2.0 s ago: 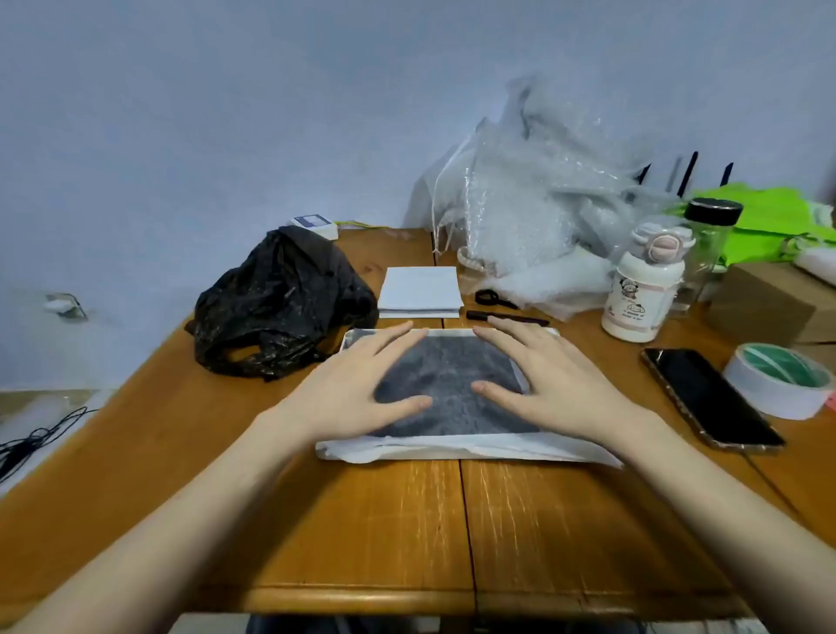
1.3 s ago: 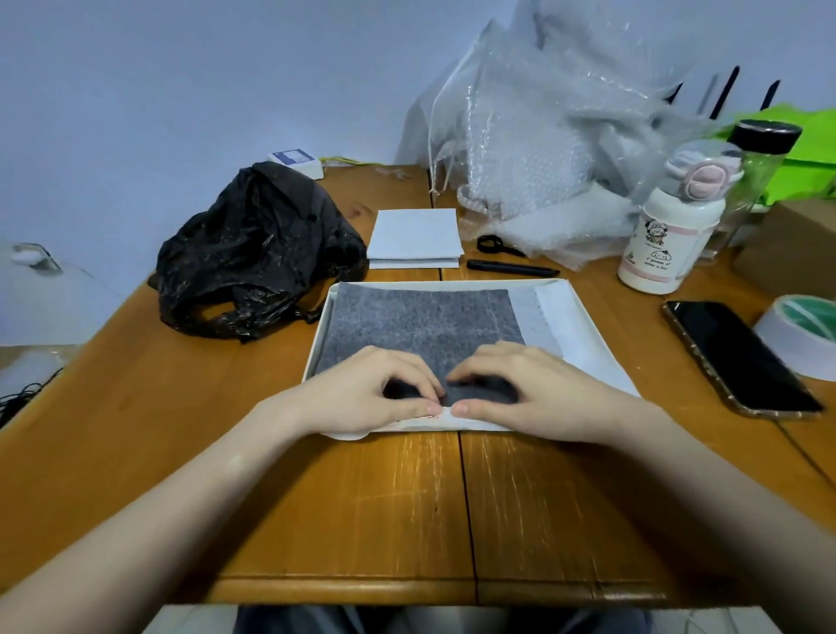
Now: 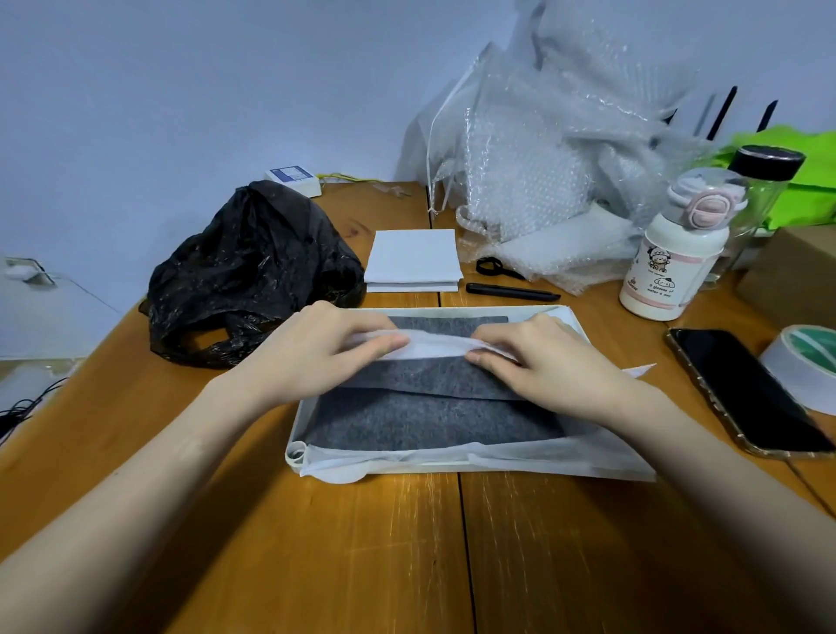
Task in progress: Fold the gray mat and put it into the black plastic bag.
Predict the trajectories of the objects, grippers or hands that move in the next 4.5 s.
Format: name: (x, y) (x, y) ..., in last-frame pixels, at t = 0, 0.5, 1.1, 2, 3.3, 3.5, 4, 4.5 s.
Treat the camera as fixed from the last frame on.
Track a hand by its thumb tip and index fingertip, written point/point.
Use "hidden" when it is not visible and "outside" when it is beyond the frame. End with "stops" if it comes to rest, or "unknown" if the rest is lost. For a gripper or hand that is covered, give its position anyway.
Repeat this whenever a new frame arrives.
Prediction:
gray mat with white border: (451, 386) (442, 391) (434, 395) (427, 381) (498, 232) (481, 241) (473, 244) (473, 306)
left hand: (401, 331)/(396, 357) (381, 350)/(382, 318) (386, 339)/(373, 320) (366, 273)/(361, 276) (420, 231)/(419, 244) (401, 207)/(406, 211) (389, 241)/(393, 234) (344, 222)/(377, 227)
right hand: (465, 349)/(491, 372) (445, 358)/(435, 322) (428, 356)/(429, 315) (431, 338)/(432, 269) (598, 163)/(593, 136) (552, 228)/(566, 168) (561, 245)/(557, 193) (576, 235)/(544, 236)

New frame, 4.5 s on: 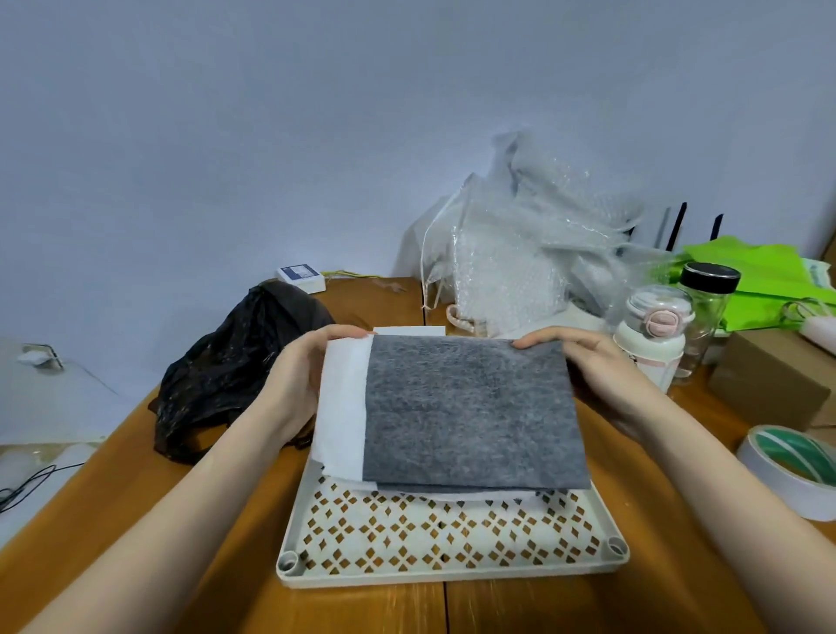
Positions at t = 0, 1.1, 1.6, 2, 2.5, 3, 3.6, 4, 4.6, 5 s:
gray mat with white border: (455, 412) (466, 363) (458, 357) (457, 362) (445, 387) (449, 375) (457, 351) (465, 353) (464, 355) (457, 350)
left hand: (343, 335)/(371, 339) (435, 332)/(380, 305) (417, 347)/(403, 308) (437, 373)/(421, 301) (425, 341)/(423, 335) (432, 317)/(406, 293) (434, 333)/(407, 288) (426, 327)/(462, 334) (462, 397)/(449, 309) (445, 360)/(445, 338)
right hand: (543, 347)/(514, 351) (497, 337)/(495, 309) (495, 350)/(510, 303) (480, 386)/(480, 321) (476, 374)/(480, 366) (470, 374)/(463, 346) (489, 337)/(518, 271) (493, 340)/(474, 320) (473, 396)/(474, 315) (474, 367)/(469, 336)

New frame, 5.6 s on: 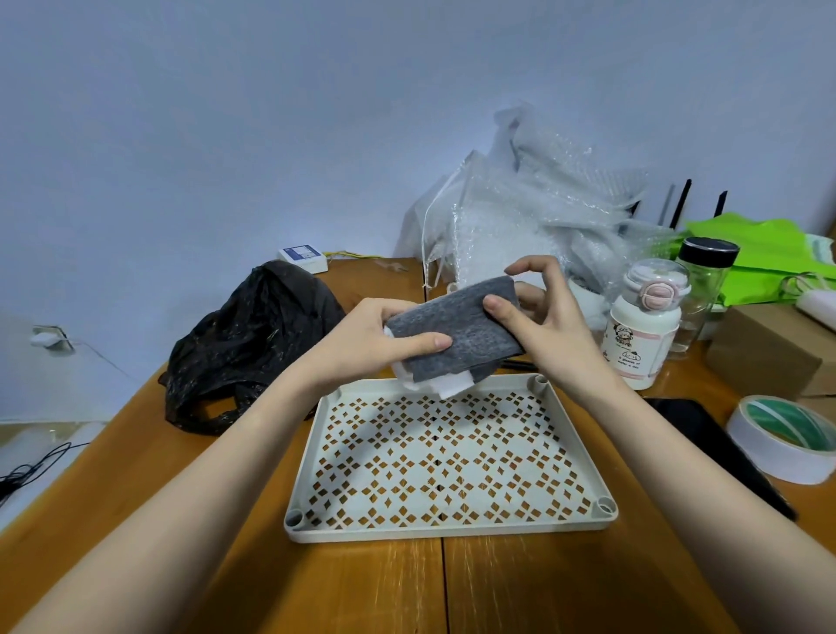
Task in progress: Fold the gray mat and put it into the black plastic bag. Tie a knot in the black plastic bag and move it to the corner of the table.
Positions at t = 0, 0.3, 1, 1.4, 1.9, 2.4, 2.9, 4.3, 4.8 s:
gray mat with white border: (457, 333) (450, 372) (438, 326) (404, 359) (369, 392) (357, 357) (461, 308) (403, 337) (373, 331)
black plastic bag: (252, 342) (252, 342) (252, 342) (252, 342) (251, 338) (243, 328) (346, 348) (422, 419) (407, 401)
left hand: (449, 340)/(452, 333) (478, 355)/(474, 345) (431, 297)/(438, 297) (339, 324)/(351, 327) (304, 407)/(311, 390) (325, 329)/(333, 314) (335, 276)/(373, 272) (397, 317)/(395, 273) (371, 314)/(362, 272)
right hand: (484, 299)/(503, 273) (448, 322)/(464, 295) (451, 273)/(449, 290) (404, 308)/(410, 317) (359, 343)/(367, 355) (348, 308)/(336, 318) (462, 249)/(454, 263) (440, 314)/(454, 262) (441, 331)/(446, 329)

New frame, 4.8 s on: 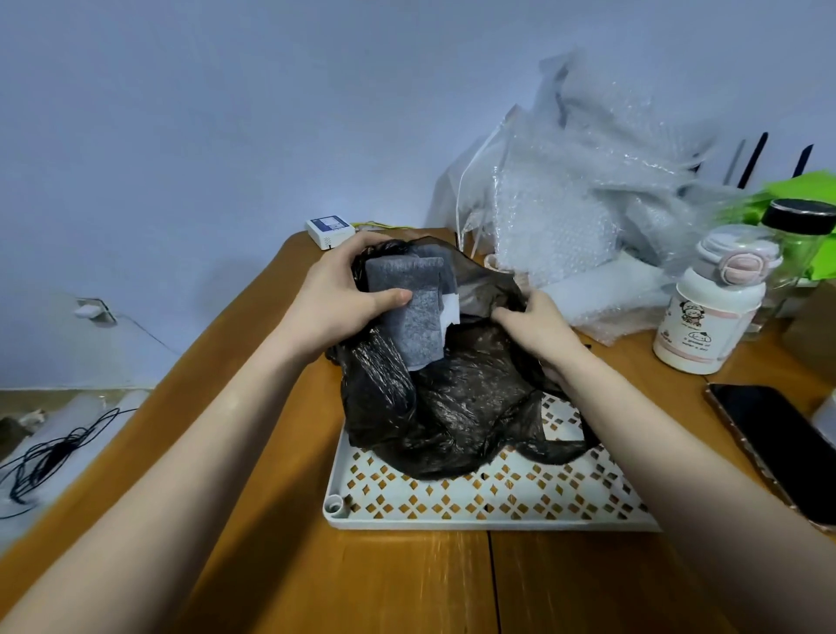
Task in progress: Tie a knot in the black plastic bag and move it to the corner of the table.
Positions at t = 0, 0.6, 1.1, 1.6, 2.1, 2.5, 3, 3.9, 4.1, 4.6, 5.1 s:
gray mat with white border: (413, 309) (446, 282) hidden hidden hidden hidden hidden hidden hidden hidden hidden
black plastic bag: (451, 386) (471, 379) (477, 382) (484, 398) (491, 394) (487, 384) (478, 407) (474, 384) (477, 389) (488, 376) (478, 332)
left hand: (411, 290)/(401, 243) (430, 294)/(434, 251) (421, 335)/(446, 311) (415, 347)/(457, 286) (495, 287)/(516, 224) (509, 327)/(561, 211) (558, 306)/(560, 278) (493, 309)/(504, 287) (487, 276)/(503, 298) (539, 290)/(524, 258) (587, 360)/(580, 272)
right hand: (484, 308)/(489, 306) (475, 294)/(468, 293) (504, 311)/(497, 281) (530, 385)/(536, 315) (632, 273)/(598, 205) (580, 268)/(575, 308) (564, 288)/(563, 297) (545, 288)/(517, 306) (491, 342)/(515, 289) (529, 312)/(543, 285) (632, 248)/(614, 258)

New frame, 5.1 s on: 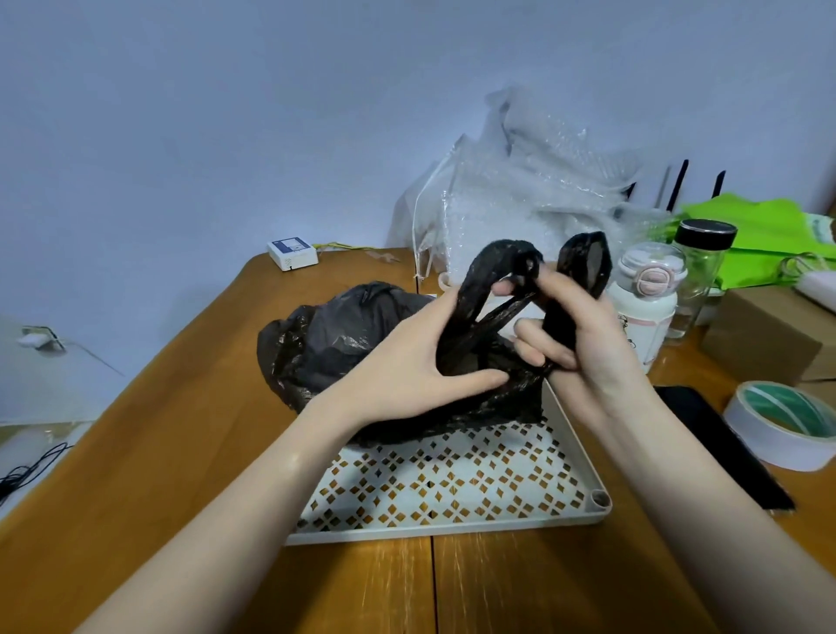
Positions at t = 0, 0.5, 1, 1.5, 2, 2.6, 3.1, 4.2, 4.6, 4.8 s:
black plastic bag: (385, 342) (419, 378) (410, 381) (402, 388) (409, 371) (411, 390) (448, 416) (453, 408) (448, 409) (430, 409)
left hand: (505, 367)/(498, 287) (436, 290)/(475, 277) (481, 349)/(477, 315) (468, 313)/(489, 290) (418, 300)/(413, 287) (484, 293)/(490, 251) (402, 369)/(409, 365) (422, 418)/(407, 358) (421, 420)/(405, 357) (417, 422)/(397, 358)
right hand: (529, 265)/(518, 274) (485, 315)/(490, 283) (552, 252)/(474, 307) (494, 339)/(459, 308) (550, 282)/(516, 302) (478, 314)/(473, 331) (498, 344)/(519, 383) (546, 371)/(567, 388) (532, 329)/(554, 282) (401, 371)/(392, 321)

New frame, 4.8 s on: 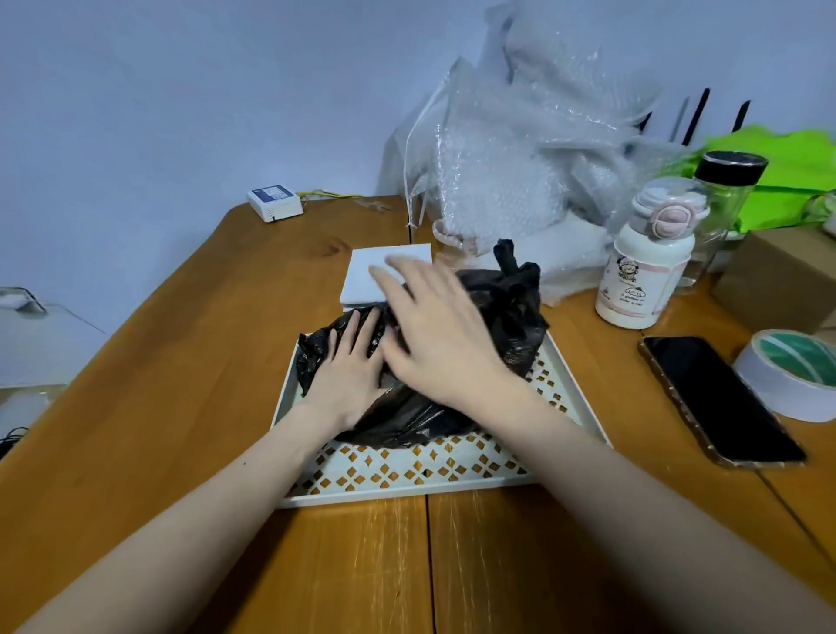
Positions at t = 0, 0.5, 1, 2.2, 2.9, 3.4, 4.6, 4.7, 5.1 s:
black plastic bag: (425, 366) (433, 369) (440, 368) (429, 365) (444, 369) (441, 374) (313, 262) (295, 262) (245, 245)
left hand: (410, 381)/(388, 313) (421, 375)/(402, 315) (421, 371)/(402, 316) (406, 263)/(406, 270) (551, 215)/(547, 213) (447, 271)/(461, 232) (260, 251)/(246, 243) (252, 260)/(232, 243) (220, 222)/(190, 200)
right hand: (391, 326)/(381, 271) (442, 363)/(444, 324) (491, 350)/(485, 312) (614, 317)/(631, 340) (553, 271)/(537, 258) (541, 289)/(529, 311) (373, 248)/(371, 235) (347, 243)/(344, 230) (267, 248)/(255, 240)

